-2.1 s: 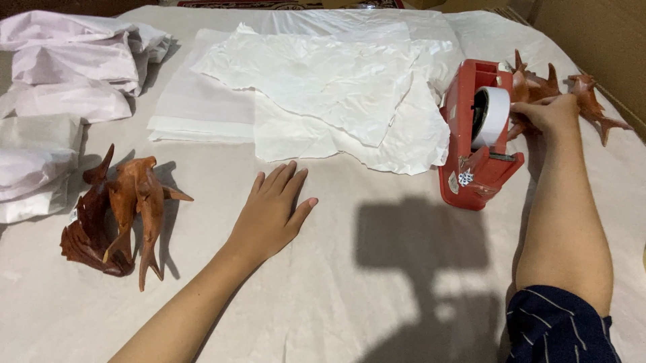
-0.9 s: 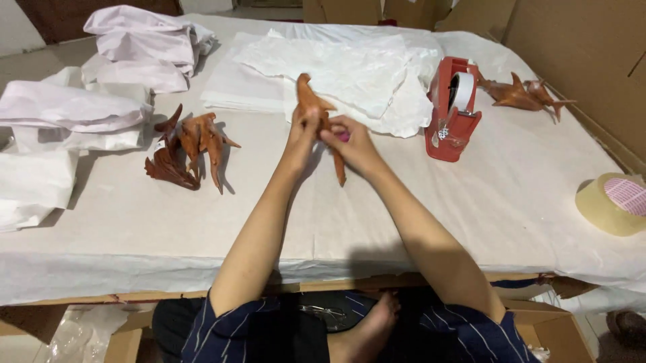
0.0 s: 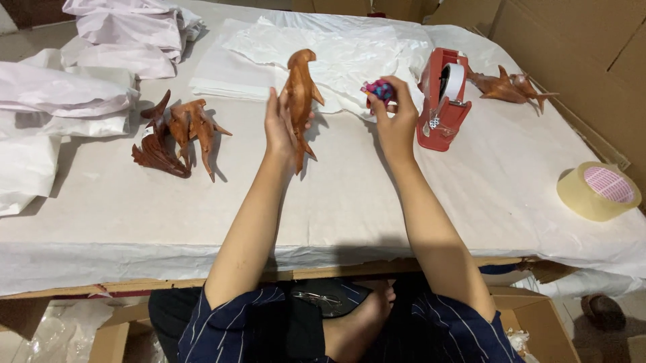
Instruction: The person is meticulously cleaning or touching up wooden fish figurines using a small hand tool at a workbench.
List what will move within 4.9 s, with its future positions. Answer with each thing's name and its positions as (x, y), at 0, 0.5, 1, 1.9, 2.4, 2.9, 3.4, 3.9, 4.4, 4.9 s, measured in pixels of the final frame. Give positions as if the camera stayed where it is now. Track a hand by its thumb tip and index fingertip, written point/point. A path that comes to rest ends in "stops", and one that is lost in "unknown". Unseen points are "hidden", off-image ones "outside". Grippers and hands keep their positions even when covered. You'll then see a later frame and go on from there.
wooden hammerhead shark figurine: (300, 101) (346, 114) (349, 116) (342, 119) (340, 118) (347, 119) (351, 129) (351, 130) (359, 104) (302, 107)
small multicolored cloth: (381, 93) (377, 90) (377, 93) (375, 94) (372, 95) (377, 88) (374, 93) (386, 94) (391, 104) (346, 108)
left hand: (271, 85)/(294, 80) (345, 109)/(343, 94) (356, 112)/(352, 93) (347, 117)/(345, 94) (344, 115)/(342, 95) (353, 127)/(348, 105) (360, 134)/(357, 115) (310, 93)/(341, 103) (358, 133)/(349, 101) (275, 83)/(299, 91)
right hand: (372, 96)/(385, 79) (373, 96)/(380, 77) (372, 94)/(376, 78) (369, 95)/(366, 91) (367, 95)/(367, 92) (376, 87)/(366, 76) (376, 92)/(362, 84) (381, 94)/(375, 96) (392, 97)/(385, 97) (342, 107)/(336, 110)

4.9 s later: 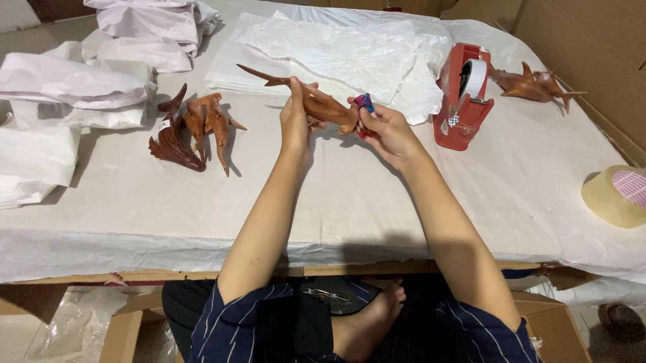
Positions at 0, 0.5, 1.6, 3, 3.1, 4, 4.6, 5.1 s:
wooden hammerhead shark figurine: (318, 104) (326, 103) (336, 105) (339, 115) (335, 114) (358, 115) (339, 108) (350, 110)
small multicolored cloth: (364, 105) (366, 111) (381, 94) (380, 97) (373, 100) (392, 92) (347, 102) (374, 93)
left hand: (292, 78)/(316, 86) (314, 80)/(324, 83) (356, 107)/(350, 83) (376, 114)/(348, 91) (370, 109)/(314, 91) (337, 108)/(355, 84) (332, 97)/(331, 84) (345, 96)/(341, 78)
right hand: (360, 104)/(353, 107) (358, 110)/(355, 105) (379, 101)/(378, 81) (376, 98)/(379, 87) (368, 102)/(373, 91) (384, 94)/(387, 82) (349, 109)/(346, 92) (372, 96)/(373, 83)

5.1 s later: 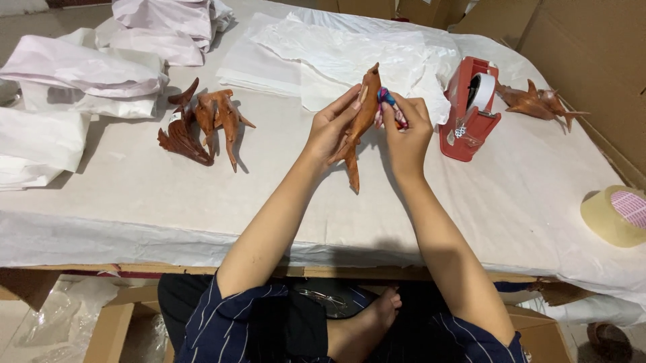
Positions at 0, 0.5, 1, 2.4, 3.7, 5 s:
wooden hammerhead shark figurine: (362, 117) (350, 110) (322, 99) (299, 98) (366, 122) (359, 125)
small multicolored cloth: (389, 102) (350, 120) (323, 143) (355, 142) (397, 104) (392, 107)
left hand: (359, 103)/(356, 85) (354, 101)/(343, 79) (316, 89)/(300, 84) (285, 85)/(284, 81) (366, 107)/(373, 94) (360, 102)/(374, 127)
right hand: (387, 105)/(389, 92) (357, 120)/(350, 109) (329, 145)/(321, 135) (358, 137)/(349, 140) (390, 100)/(392, 90) (382, 106)/(388, 94)

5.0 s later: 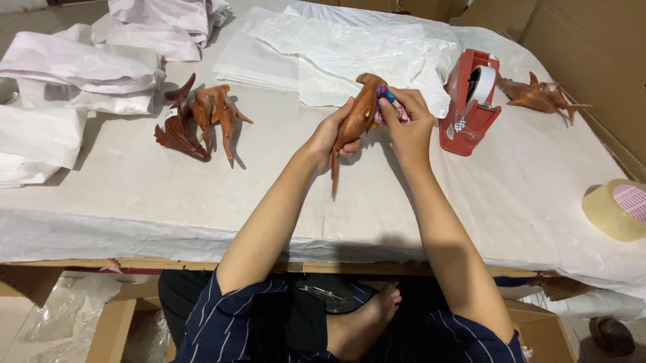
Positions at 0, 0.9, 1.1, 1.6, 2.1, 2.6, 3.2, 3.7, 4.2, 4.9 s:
wooden hammerhead shark figurine: (355, 120) (361, 128) (352, 124) (344, 115) (356, 115) (355, 120) (353, 117) (346, 122) (342, 119) (338, 110)
small multicolored cloth: (389, 101) (398, 97) (383, 104) (369, 113) (385, 105) (381, 108) (388, 104) (365, 113) (357, 123) (342, 134)
left hand: (356, 96)/(370, 122) (372, 96)/(376, 128) (357, 93)/(366, 117) (347, 83)/(352, 98) (352, 91)/(363, 102) (351, 92)/(364, 111) (360, 89)/(367, 105) (348, 89)/(356, 106) (339, 87)/(347, 100) (322, 88)/(333, 91)
right hand: (379, 101)/(384, 88) (394, 96)/(397, 81) (376, 102)/(375, 91) (363, 109)/(366, 96) (378, 103)/(380, 91) (376, 106)/(373, 96) (383, 98)/(385, 88) (360, 109)/(357, 100) (351, 119)/(347, 109) (335, 133)/(329, 124)

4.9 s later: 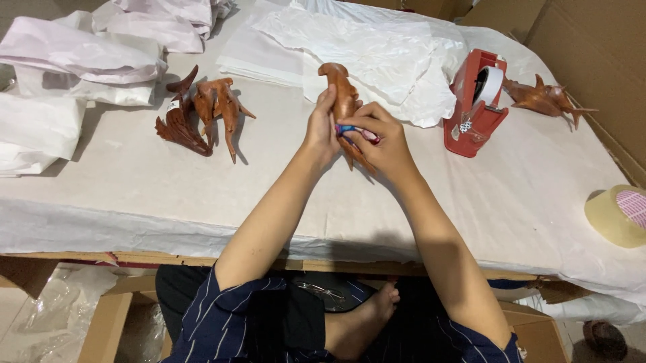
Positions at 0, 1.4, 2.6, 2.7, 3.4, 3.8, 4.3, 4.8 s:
wooden hammerhead shark figurine: (345, 107) (322, 100) (337, 105) (339, 106) (343, 107) (343, 108) (329, 110) (325, 106)
small multicolored cloth: (350, 131) (363, 120) (358, 111) (361, 110) (363, 109) (364, 119) (349, 123) (353, 152)
left hand: (330, 84)/(340, 87) (299, 76)/(333, 74) (330, 74)/(337, 65) (330, 76)/(340, 73) (343, 81)/(343, 74) (339, 79)/(342, 72) (324, 73)/(324, 58) (315, 73)/(332, 69)
right hand: (342, 131)/(338, 121) (361, 114)/(355, 111) (358, 116)/(354, 102) (362, 115)/(361, 98) (358, 115)/(357, 97) (360, 120)/(353, 105) (351, 127)/(340, 115) (364, 147)/(354, 159)

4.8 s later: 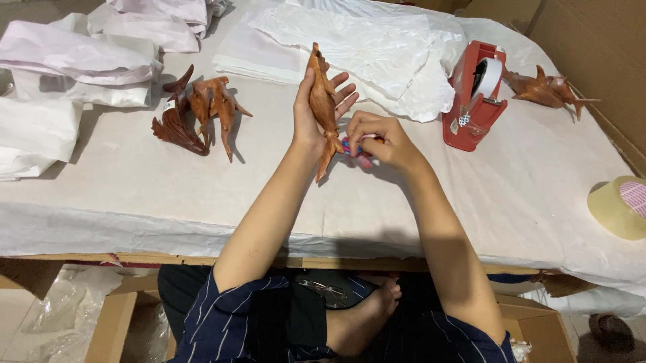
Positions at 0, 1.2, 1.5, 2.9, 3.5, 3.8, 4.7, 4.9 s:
wooden hammerhead shark figurine: (323, 104) (309, 105) (296, 106) (308, 104) (306, 107) (307, 105) (354, 125) (358, 129)
small multicolored cloth: (352, 149) (338, 129) (335, 147) (335, 125) (335, 137) (351, 157) (374, 101) (373, 97)
left hand: (311, 70)/(329, 65) (287, 70)/(313, 61) (254, 74)/(289, 60) (276, 69)/(317, 67) (269, 78)/(310, 73) (270, 73)/(313, 69) (356, 81)/(372, 85) (362, 85)/(377, 91)
right hand: (363, 144)/(353, 156) (340, 132)/(330, 117) (339, 139)/(328, 135) (350, 129)/(332, 116) (344, 136)/(328, 128) (356, 139)/(337, 142) (384, 100)/(366, 93) (379, 102)/(366, 93)

